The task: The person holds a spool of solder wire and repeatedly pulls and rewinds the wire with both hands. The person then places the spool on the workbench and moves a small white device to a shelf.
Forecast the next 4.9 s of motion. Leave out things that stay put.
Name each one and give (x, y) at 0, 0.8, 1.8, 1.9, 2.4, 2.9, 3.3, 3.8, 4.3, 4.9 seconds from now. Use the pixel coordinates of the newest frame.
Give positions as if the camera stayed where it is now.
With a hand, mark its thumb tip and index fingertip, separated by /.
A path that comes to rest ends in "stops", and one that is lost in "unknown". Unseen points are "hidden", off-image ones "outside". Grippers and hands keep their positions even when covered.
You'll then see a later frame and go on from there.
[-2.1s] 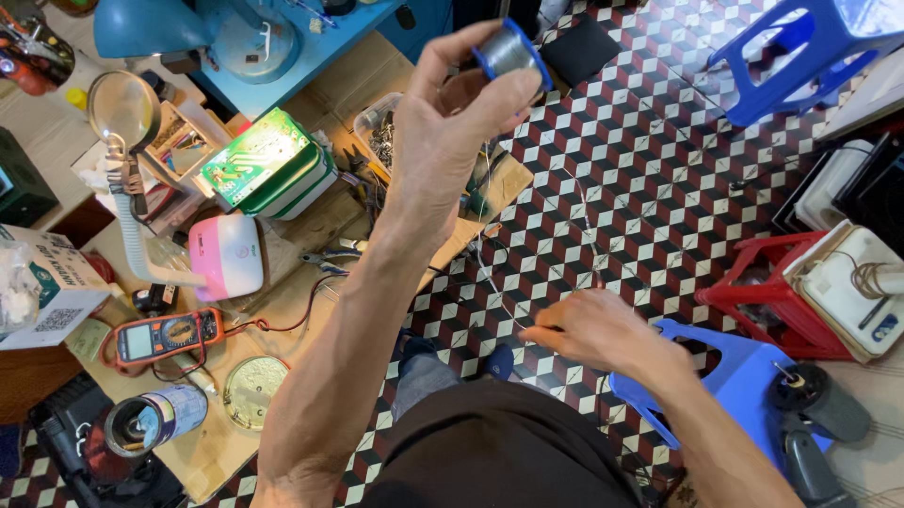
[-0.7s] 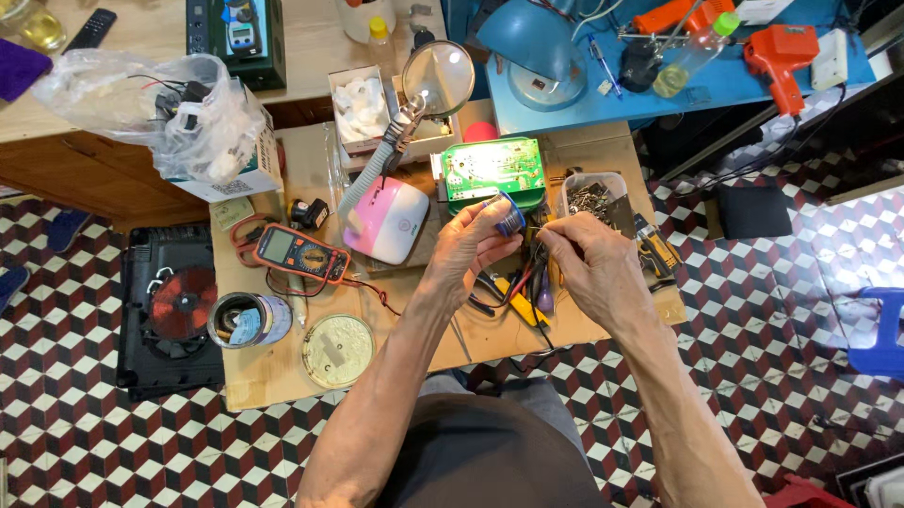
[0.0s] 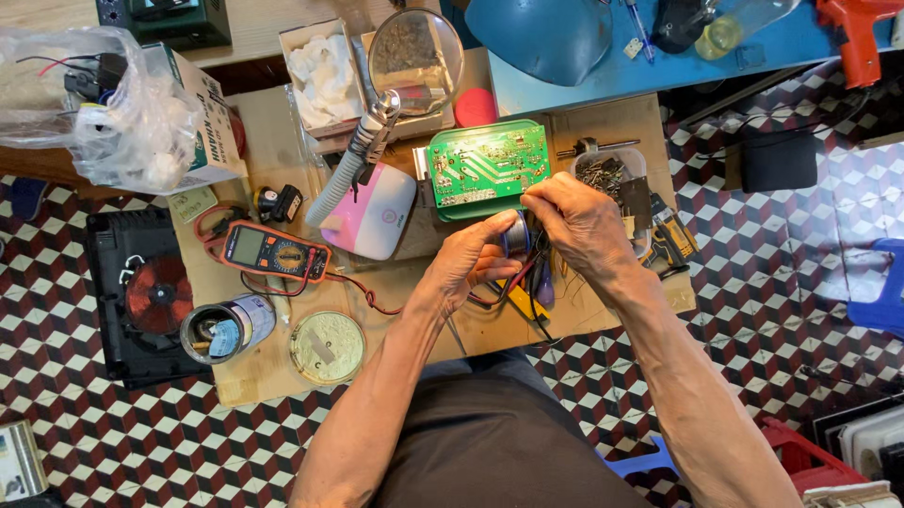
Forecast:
blue spool of solder wire: (517, 233) (523, 235) (532, 248) (532, 248) (530, 235) (511, 219) (504, 214) (485, 226) (456, 218) (458, 207)
left hand: (505, 216)/(516, 229) (522, 232)/(523, 223) (533, 270)/(527, 212) (531, 274)/(526, 219) (518, 232)/(530, 214) (492, 209)/(510, 200) (482, 203)/(499, 194) (466, 210)/(479, 208) (435, 202)/(452, 198) (436, 194)/(461, 178)
right hand: (528, 203)/(528, 197) (539, 212)/(536, 207) (547, 219)/(543, 220) (547, 220)/(545, 221) (548, 214)/(543, 222) (666, 201)/(646, 199) (594, 266)/(584, 264) (688, 263)/(673, 267) outside outside

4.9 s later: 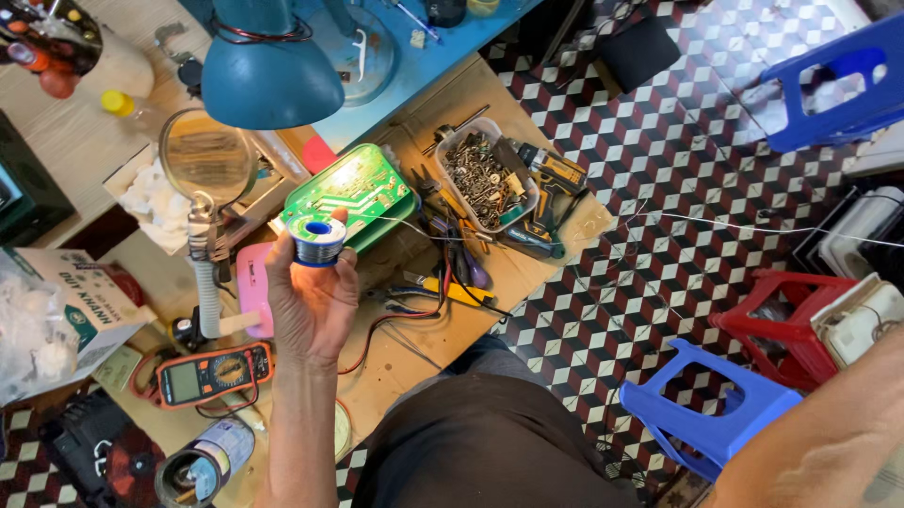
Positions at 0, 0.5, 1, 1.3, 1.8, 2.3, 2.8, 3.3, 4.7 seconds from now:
blue spool of solder wire: (318, 241) (437, 253) (366, 234) (352, 204) (344, 184) (372, 195) (384, 205) (396, 216) (388, 201)
left hand: (282, 242)/(311, 213) (417, 237)/(441, 227) (327, 223)/(367, 222) (320, 205)/(350, 199) (340, 188)/(354, 179) (387, 218)/(374, 181) (394, 229)/(384, 188) (390, 239)/(385, 191) (379, 203)/(389, 195)
right hand: outside/(870, 252) (593, 274)/(599, 259) (413, 242)/(417, 250) (399, 212)/(403, 218) (372, 196)/(376, 196) (370, 161)/(379, 165) (381, 168)/(390, 170) (400, 180)/(401, 187) (413, 199)/(426, 205)

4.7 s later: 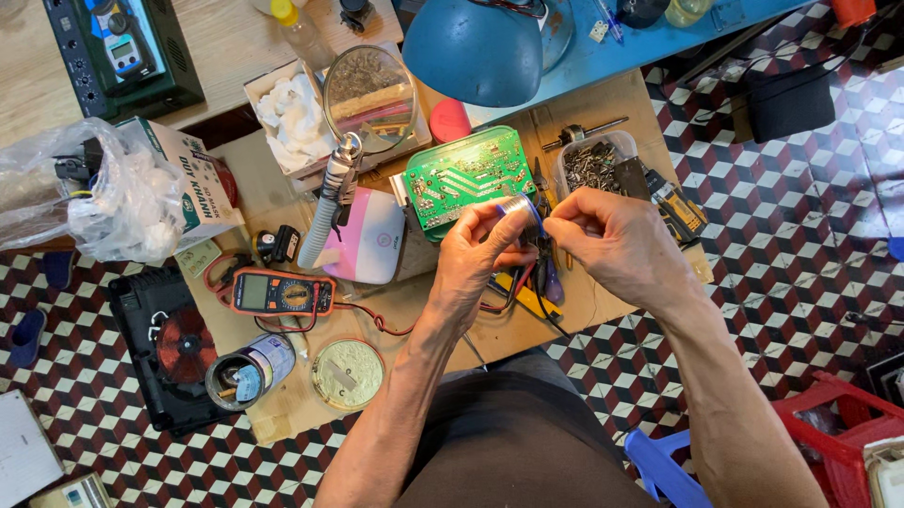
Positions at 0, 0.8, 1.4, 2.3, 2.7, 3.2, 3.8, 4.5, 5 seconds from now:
blue spool of solder wire: (520, 217) (528, 263) (521, 255) (515, 223) (504, 214) (506, 235) (516, 226) (493, 214) (479, 207)
left hand: (514, 218)/(516, 207) (520, 250)/(536, 244) (502, 246)/(527, 235) (491, 216)/(517, 217) (511, 227)/(490, 198) (520, 261)/(497, 203) (493, 232)/(503, 204) (490, 237)/(477, 197) (462, 224)/(470, 195)
right hand: (552, 227)/(558, 234) (546, 223)/(548, 217) (546, 233)/(540, 237) (555, 228)/(540, 231) (548, 228)/(528, 225) (515, 250)/(524, 221) (515, 257)/(512, 234) (522, 272)/(520, 270) (521, 263)/(516, 267)

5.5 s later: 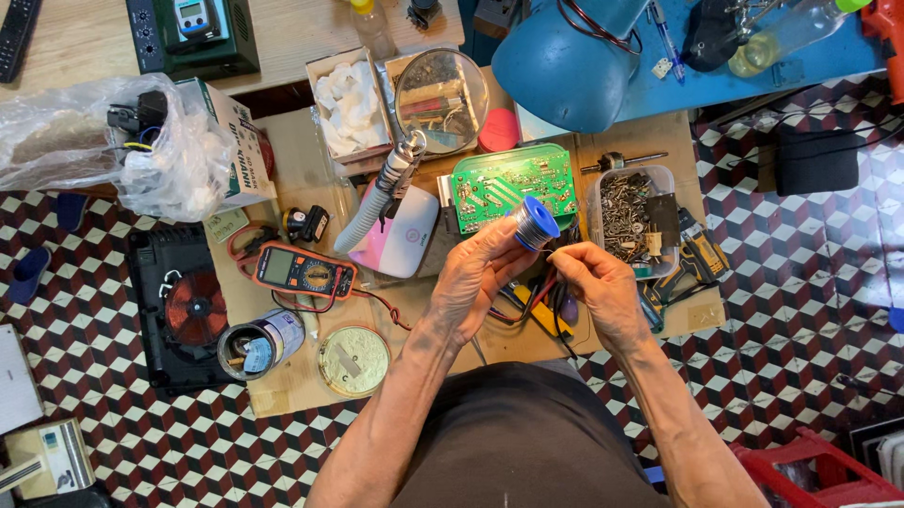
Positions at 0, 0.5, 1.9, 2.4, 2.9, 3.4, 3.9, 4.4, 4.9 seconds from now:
blue spool of solder wire: (534, 224) (554, 277) (567, 266) (564, 257) (534, 237) (526, 232) (510, 226) (518, 230) (526, 228)
left hand: (503, 224)/(524, 220) (540, 287)/(546, 249) (557, 287)/(557, 242) (548, 275)/(548, 237) (513, 235)/(525, 226) (499, 227)/(515, 225) (484, 219)/(498, 216) (495, 224)/(505, 223) (498, 230)/(513, 224)
right hand: (562, 260)/(553, 262) (565, 221)/(561, 227) (573, 288)/(574, 288) (569, 297)/(569, 298) (542, 292)/(544, 291) (540, 292)/(540, 295) (548, 291)/(540, 296) (522, 260)/(533, 235) (527, 252)/(537, 242)

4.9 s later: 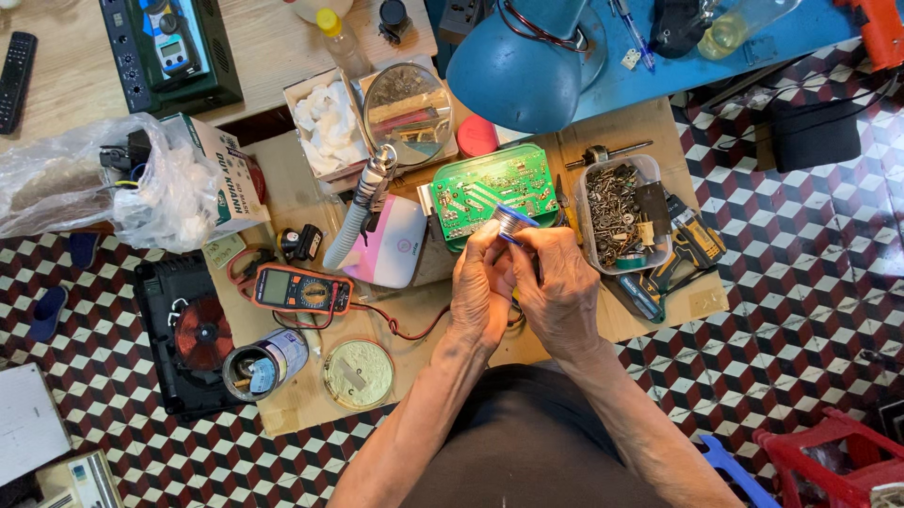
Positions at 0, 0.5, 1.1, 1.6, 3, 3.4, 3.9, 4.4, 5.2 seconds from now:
blue spool of solder wire: (513, 224) (511, 225) (513, 225) (529, 232) (522, 230) (518, 229) (509, 222) (545, 265) (535, 243)
left hand: (486, 229)/(503, 221) (484, 235)/(497, 222) (488, 235)/(500, 225) (497, 239)/(522, 230) (493, 237)/(512, 232) (488, 235)/(504, 228) (469, 225)/(496, 217) (531, 278)/(532, 237) (529, 273)/(523, 226)
right hand: (514, 248)/(522, 237) (510, 253)/(521, 238) (512, 252)/(523, 243) (520, 250)/(539, 256) (521, 251)/(531, 243) (533, 250)/(536, 248) (561, 245)/(559, 244) (561, 201)/(563, 203) (551, 257)/(550, 260)

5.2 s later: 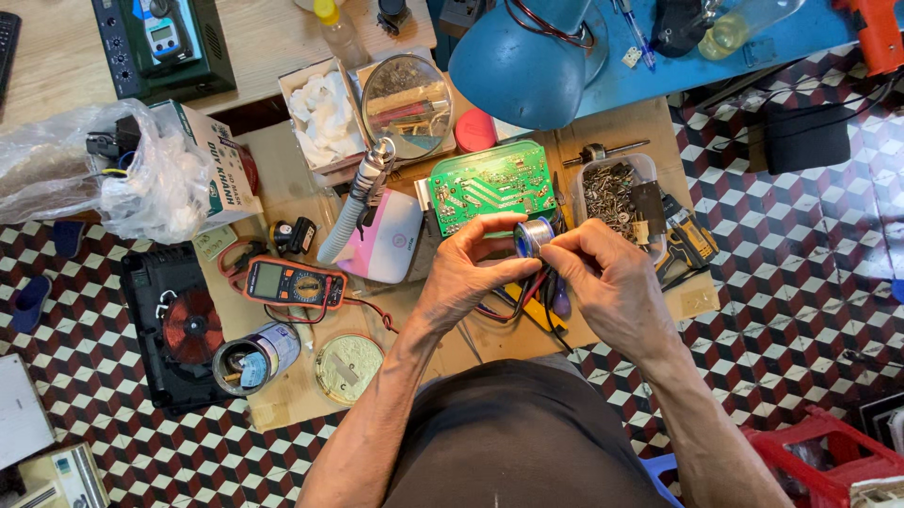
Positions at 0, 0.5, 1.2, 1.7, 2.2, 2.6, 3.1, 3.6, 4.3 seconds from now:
blue spool of solder wire: (534, 238) (545, 243) (532, 231) (531, 236) (546, 266) (545, 254) (533, 230) (523, 219) (523, 217)
left hand: (527, 268)/(522, 221) (533, 265)/(532, 228) (506, 223)/(521, 216) (503, 230)/(519, 225) (528, 273)/(536, 240) (536, 274)/(535, 226) (521, 247)/(514, 212) (515, 238)/(504, 204) (508, 223)/(512, 203)
right hand: (551, 252)/(550, 255) (556, 267)/(557, 265) (553, 281)/(548, 286) (544, 269)/(539, 272) (554, 210)/(555, 218) (550, 223)/(555, 229) (552, 285)/(553, 291) (560, 295)/(557, 307) (557, 285)/(554, 299)

